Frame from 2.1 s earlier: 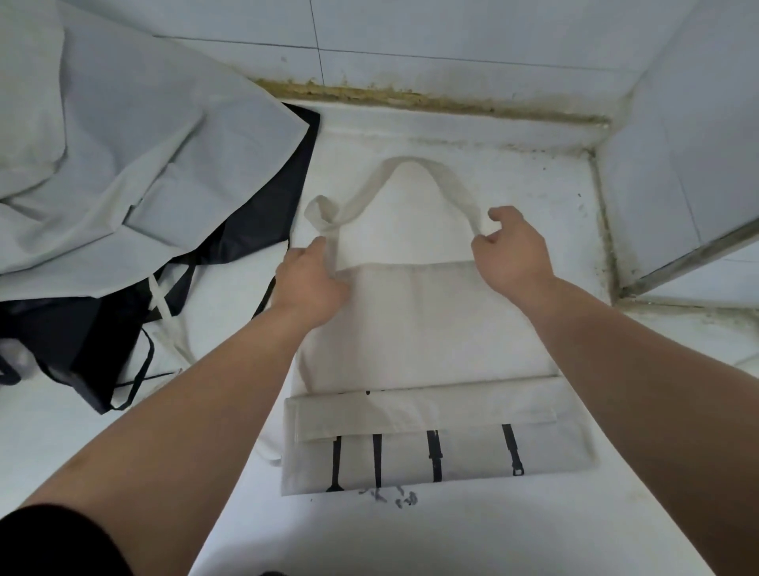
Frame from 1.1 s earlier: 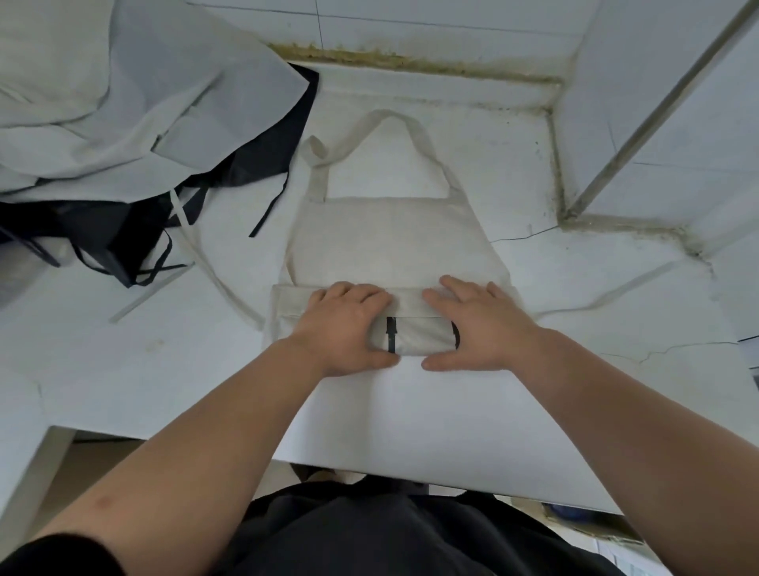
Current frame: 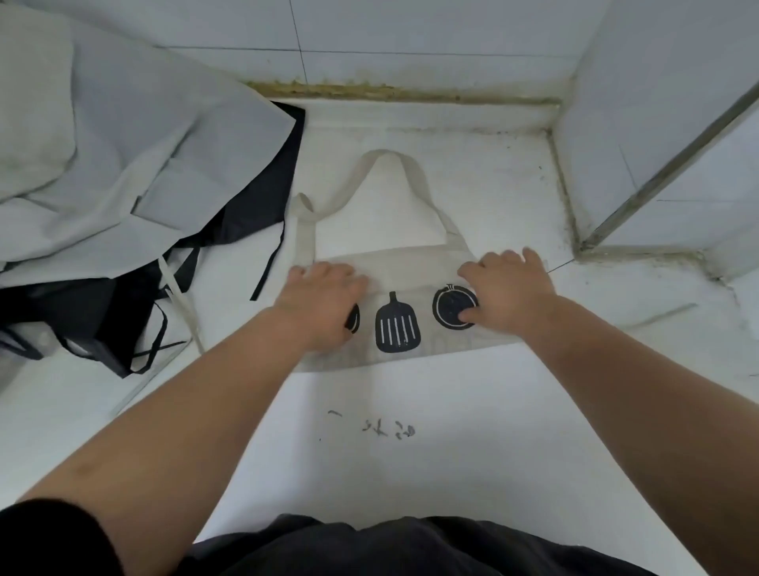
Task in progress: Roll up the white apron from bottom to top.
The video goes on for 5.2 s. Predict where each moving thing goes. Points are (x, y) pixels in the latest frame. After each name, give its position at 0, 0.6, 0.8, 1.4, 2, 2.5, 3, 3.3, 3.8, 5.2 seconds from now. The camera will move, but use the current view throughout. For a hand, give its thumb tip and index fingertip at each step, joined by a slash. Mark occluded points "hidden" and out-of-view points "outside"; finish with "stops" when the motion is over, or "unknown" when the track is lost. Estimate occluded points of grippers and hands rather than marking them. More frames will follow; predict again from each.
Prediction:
white apron with black utensil print: (401, 309) (383, 307) (387, 318) (382, 307) (375, 319) (391, 316) (403, 317) (404, 316) (383, 321) (377, 339)
left hand: (357, 330)/(364, 283) (344, 344)/(369, 303) (336, 328)/(330, 331) (372, 331)/(366, 288) (301, 339)/(243, 360) (316, 323)/(285, 297) (327, 348)/(342, 326) (338, 349)/(346, 322) (338, 368)/(351, 329) (376, 314)/(387, 327)
right hand: (459, 313)/(464, 274) (396, 324)/(414, 316) (438, 329)/(443, 321) (400, 318)/(411, 279) (428, 322)/(450, 285) (429, 325)/(451, 286) (431, 326)/(474, 282) (475, 291)/(513, 315) (422, 326)/(406, 287) (378, 310)/(379, 328)

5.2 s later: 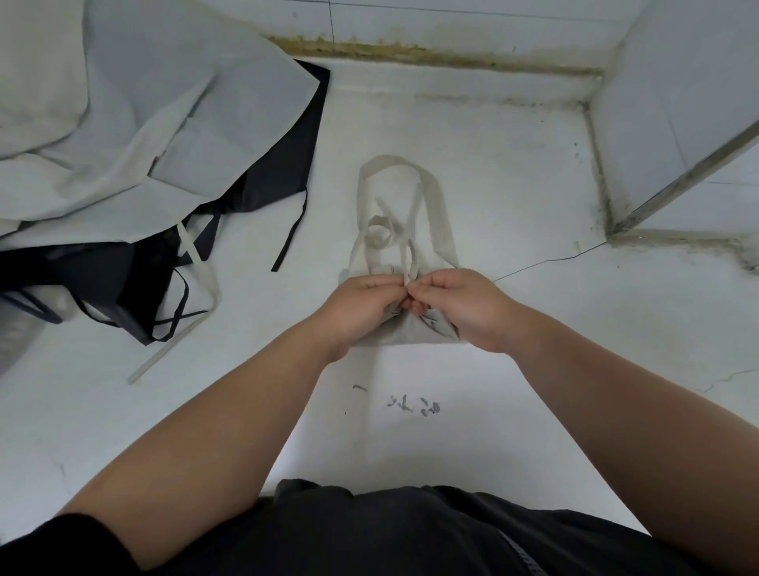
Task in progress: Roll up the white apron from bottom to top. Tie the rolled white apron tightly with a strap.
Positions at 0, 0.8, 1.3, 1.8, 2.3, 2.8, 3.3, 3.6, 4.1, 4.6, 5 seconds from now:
white apron with black utensil print: (408, 316) (411, 313) (410, 310) (409, 312) (405, 311) (402, 308) (397, 268) (402, 279) (404, 276) (427, 277) (409, 292)
left hand: (406, 291)/(418, 304) (416, 290)/(413, 308) (410, 282)/(421, 280) (380, 277)/(382, 297) (334, 299)/(345, 312) (334, 289)/(333, 303) (337, 283)/(338, 279) (329, 266)/(327, 271) (393, 268)/(348, 267) (422, 265)/(412, 268) (398, 268)/(399, 265)
right hand: (407, 287)/(410, 305) (405, 286)/(420, 309) (419, 279)/(412, 254) (444, 277)/(451, 280) (473, 298)/(470, 299) (465, 294)/(461, 316) (446, 288)/(449, 263) (449, 258)/(474, 284) (412, 273)/(449, 272) (423, 276)/(436, 278) (422, 254)/(425, 247)

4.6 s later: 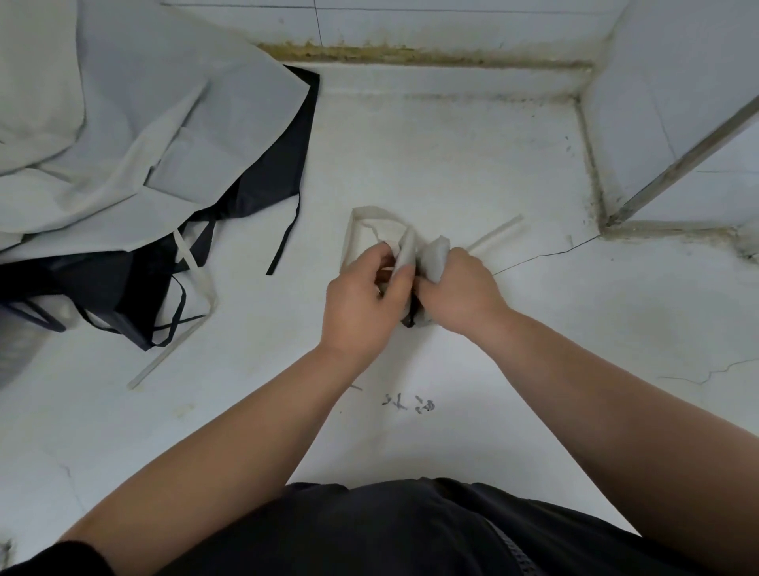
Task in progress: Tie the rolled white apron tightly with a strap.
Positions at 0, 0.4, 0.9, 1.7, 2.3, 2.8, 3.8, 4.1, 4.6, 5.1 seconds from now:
white apron with black utensil print: (417, 276) (400, 291) (400, 309) (406, 318) (412, 318) (418, 317) (413, 311) (414, 307) (416, 314) (417, 317)
left hand: (411, 264)/(402, 267) (388, 267)/(387, 264) (390, 270)/(395, 263) (396, 266)/(394, 303) (405, 263)/(405, 293) (408, 281)/(420, 272) (350, 280)/(371, 287) (361, 264)/(387, 275) (396, 290)/(409, 275) (400, 279)/(408, 273)
right hand: (415, 274)/(429, 276) (411, 253)/(414, 246) (417, 293)/(395, 278) (406, 278)/(401, 253) (415, 301)/(450, 317) (426, 272)/(398, 259) (468, 278)/(468, 274) (447, 266)/(466, 275) (427, 277)/(437, 294) (424, 273)/(425, 296)

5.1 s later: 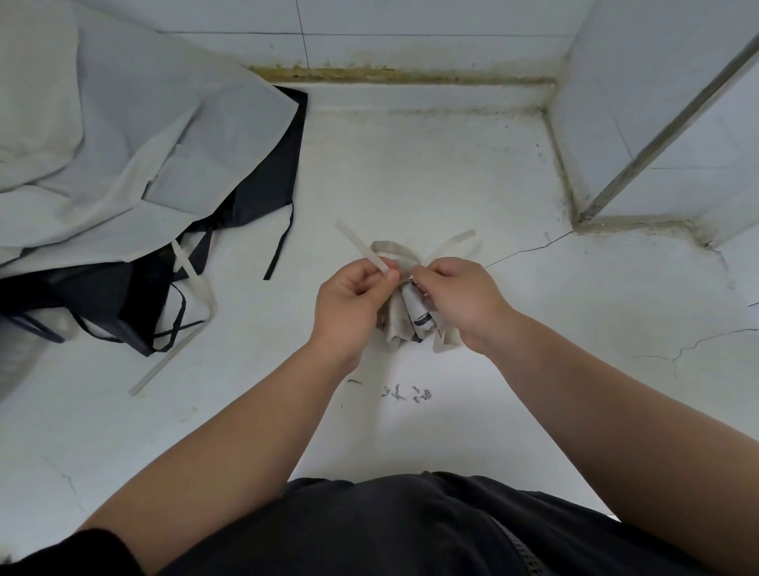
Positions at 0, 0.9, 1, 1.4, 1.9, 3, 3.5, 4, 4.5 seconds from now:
white apron with black utensil print: (410, 309) (409, 318) (412, 318) (412, 317) (405, 319) (401, 315) (399, 317) (394, 293) (421, 346)
left hand: (394, 274)/(400, 268) (404, 270)/(412, 288) (404, 279)/(409, 276) (402, 277)/(394, 260) (389, 279)/(396, 270) (361, 296)/(370, 295) (362, 300)/(368, 302) (376, 262)/(381, 278) (410, 313)/(336, 278)
right hand: (415, 268)/(418, 289) (409, 268)/(396, 268) (408, 266)/(400, 272) (410, 270)/(426, 297) (407, 284)/(417, 294) (432, 270)/(431, 276) (421, 264)/(441, 288) (409, 293)/(408, 278) (497, 285)/(510, 298)

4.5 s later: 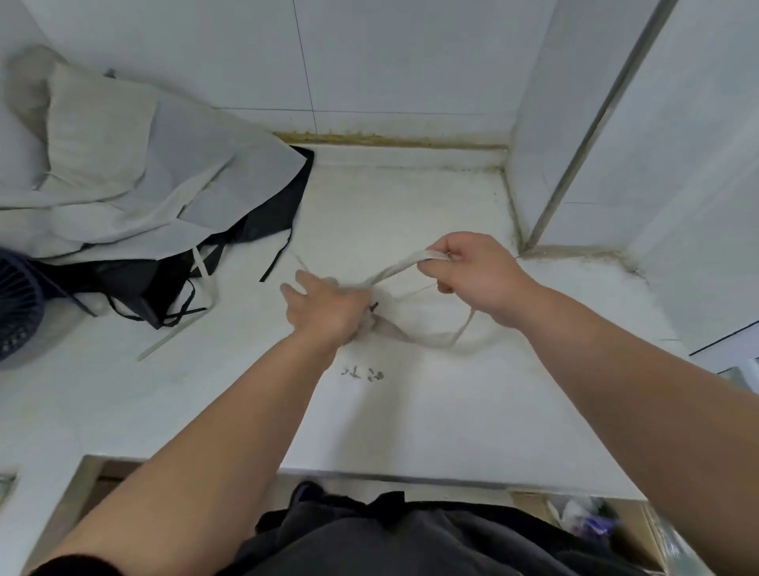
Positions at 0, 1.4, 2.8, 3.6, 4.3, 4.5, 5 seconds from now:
white apron with black utensil print: (365, 316) (479, 428) outside outside outside outside outside
left hand: (363, 295)/(310, 269) (526, 244)/(527, 256) unknown
right hand: (416, 262)/(421, 267) outside unknown

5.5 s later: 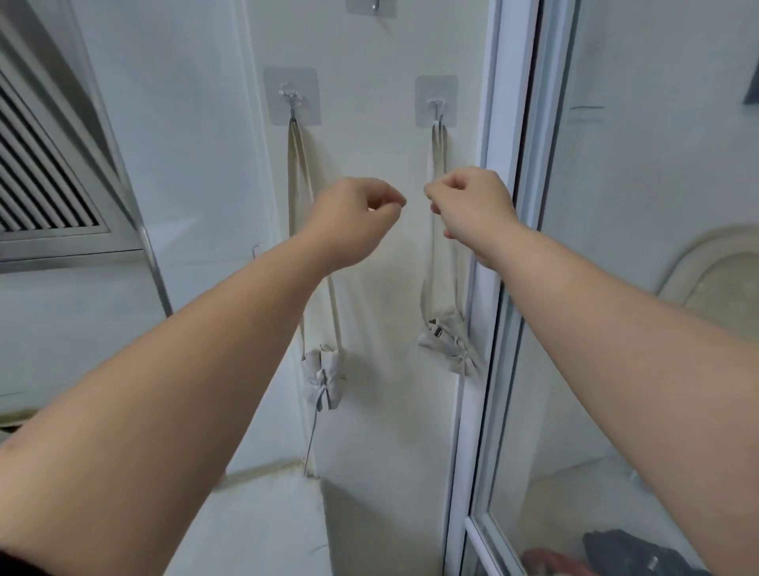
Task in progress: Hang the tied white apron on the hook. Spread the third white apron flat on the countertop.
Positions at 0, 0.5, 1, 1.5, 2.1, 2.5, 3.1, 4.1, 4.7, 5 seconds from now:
left hand: (388, 200)/(404, 199) (79, 400)/(98, 375) outside outside outside outside outside unknown
right hand: (430, 188)/(428, 203) (182, 377)/(184, 400) outside outside outside outside outside unknown

